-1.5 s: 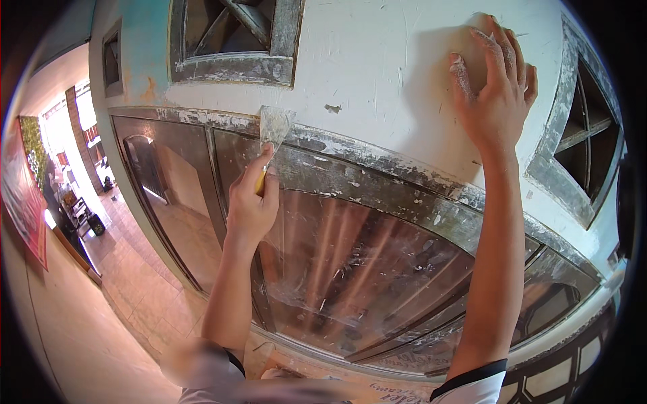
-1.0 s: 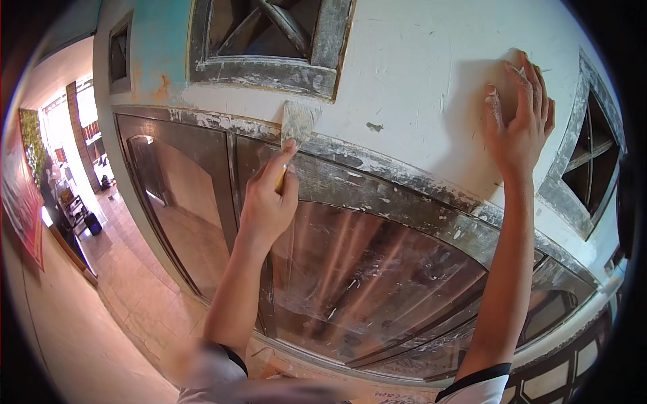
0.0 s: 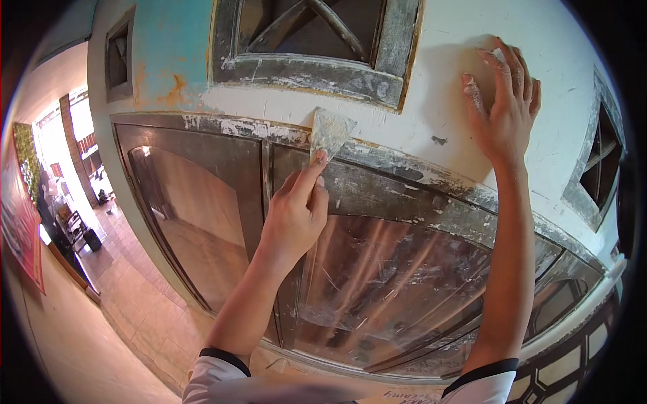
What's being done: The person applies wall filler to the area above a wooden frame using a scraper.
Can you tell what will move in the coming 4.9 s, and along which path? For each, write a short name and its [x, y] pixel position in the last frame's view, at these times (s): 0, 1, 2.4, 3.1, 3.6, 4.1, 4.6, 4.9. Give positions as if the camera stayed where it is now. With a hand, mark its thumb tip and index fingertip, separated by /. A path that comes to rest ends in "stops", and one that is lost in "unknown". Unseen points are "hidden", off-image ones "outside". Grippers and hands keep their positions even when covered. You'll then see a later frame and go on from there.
yellow-handled metal scraper: [322, 150] [287, 127] [250, 137] [231, 129] [222, 145] [219, 133] [214, 124] [212, 120]
left hand: [315, 184]/[321, 154] [287, 165]/[289, 138] [250, 163]/[250, 144] [235, 155]/[234, 136] [226, 164]/[225, 145] [220, 155]/[219, 137] [216, 147]/[214, 129] [215, 146]/[214, 130]
right hand: [468, 77]/[481, 53] [470, 77]/[483, 53] [422, 62]/[437, 31] [423, 63]/[438, 33] [424, 62]/[440, 32] stops

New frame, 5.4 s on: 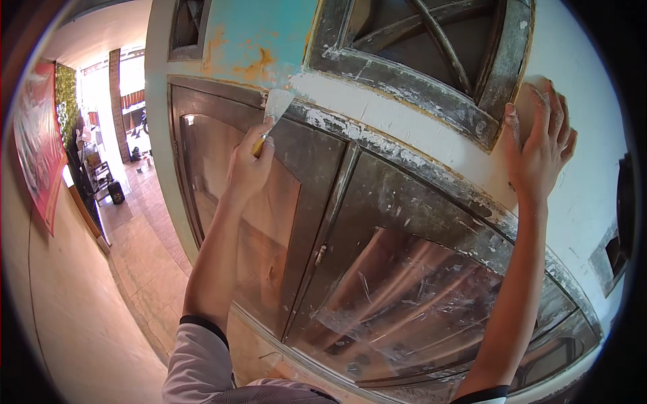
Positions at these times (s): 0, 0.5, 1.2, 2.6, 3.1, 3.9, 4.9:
yellow-handled metal scraper: [270, 121] [266, 113] [266, 105] [269, 102] [272, 104] [273, 100] [273, 122]
left hand: [269, 141]/[271, 123] [265, 132]/[266, 113] [263, 126]/[265, 109] [267, 126]/[269, 107] [270, 126]/[272, 107] [270, 124]/[273, 102] [270, 146]/[274, 125]

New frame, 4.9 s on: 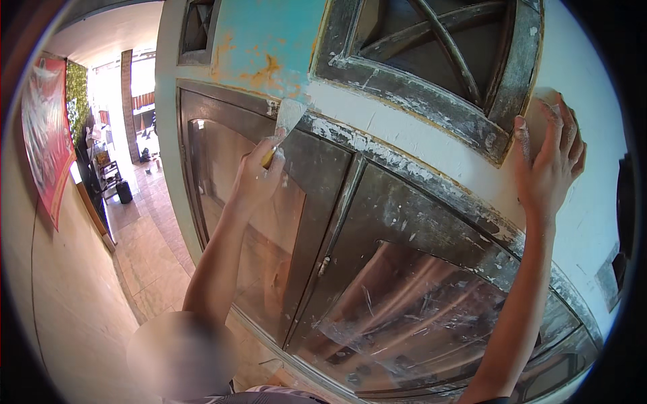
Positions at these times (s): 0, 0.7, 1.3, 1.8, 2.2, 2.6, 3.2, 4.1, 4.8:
yellow-handled metal scraper: [281, 131] [283, 123] [282, 130] [286, 129] [286, 129] [287, 131] [289, 112] [289, 129] [290, 123]
left hand: [278, 155]/[282, 134] [282, 144]/[287, 122] [280, 152]/[282, 133] [284, 153]/[287, 133] [283, 152]/[286, 132] [285, 152]/[288, 131] [285, 141]/[290, 118] [287, 150]/[291, 128] [286, 150]/[290, 129]

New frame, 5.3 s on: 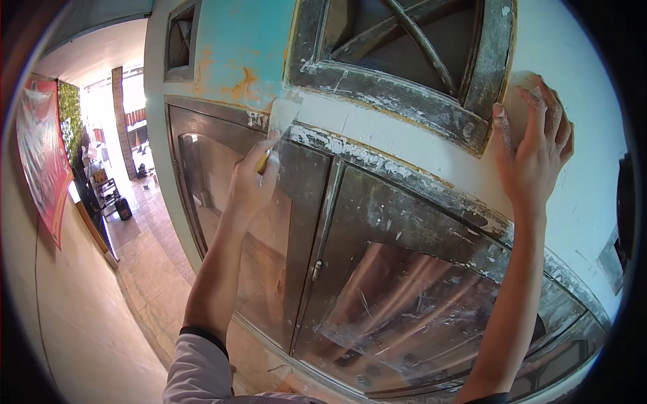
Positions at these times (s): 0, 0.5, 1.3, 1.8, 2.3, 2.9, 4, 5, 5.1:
yellow-handled metal scraper: [274, 134] [278, 141] [279, 135] [287, 120] [283, 134] [281, 145] [280, 157] [282, 159] [283, 165]
left hand: [272, 159]/[275, 135] [275, 164]/[278, 142] [278, 156]/[281, 133] [284, 147]/[287, 126] [281, 158]/[283, 135] [281, 168]/[283, 146] [276, 185]/[279, 162] [279, 185]/[282, 164] [281, 189]/[284, 168]

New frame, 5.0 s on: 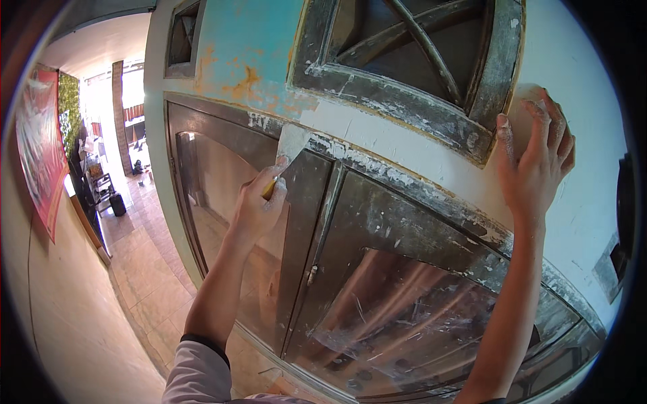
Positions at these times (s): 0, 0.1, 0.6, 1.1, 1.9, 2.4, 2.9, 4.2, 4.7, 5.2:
yellow-handled metal scraper: [282, 161] [283, 167] [284, 171] [293, 170] [301, 171] [304, 182] [309, 175] [317, 174] stops
left hand: [278, 187]/[282, 166] [280, 192]/[284, 170] [281, 193]/[286, 170] [286, 194]/[292, 172] [297, 198]/[303, 174] [301, 206]/[306, 182] [303, 203]/[310, 176] [313, 197]/[318, 173] stops

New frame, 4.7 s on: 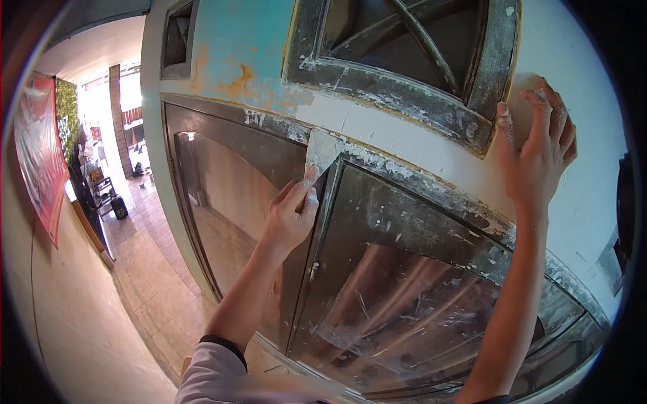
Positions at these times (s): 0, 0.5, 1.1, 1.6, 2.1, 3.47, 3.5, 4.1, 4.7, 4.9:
yellow-handled metal scraper: [313, 170] [314, 169] [308, 171] [306, 167] [308, 167] [286, 175] [285, 176] [281, 174] [280, 172] [281, 164]
left hand: [308, 193]/[313, 167] [309, 192]/[313, 169] [305, 199]/[310, 171] [301, 192]/[306, 169] [303, 195]/[307, 172] [286, 200]/[288, 179] [286, 200]/[288, 180] [281, 199]/[283, 176] [278, 196]/[281, 173] [280, 189]/[283, 168]

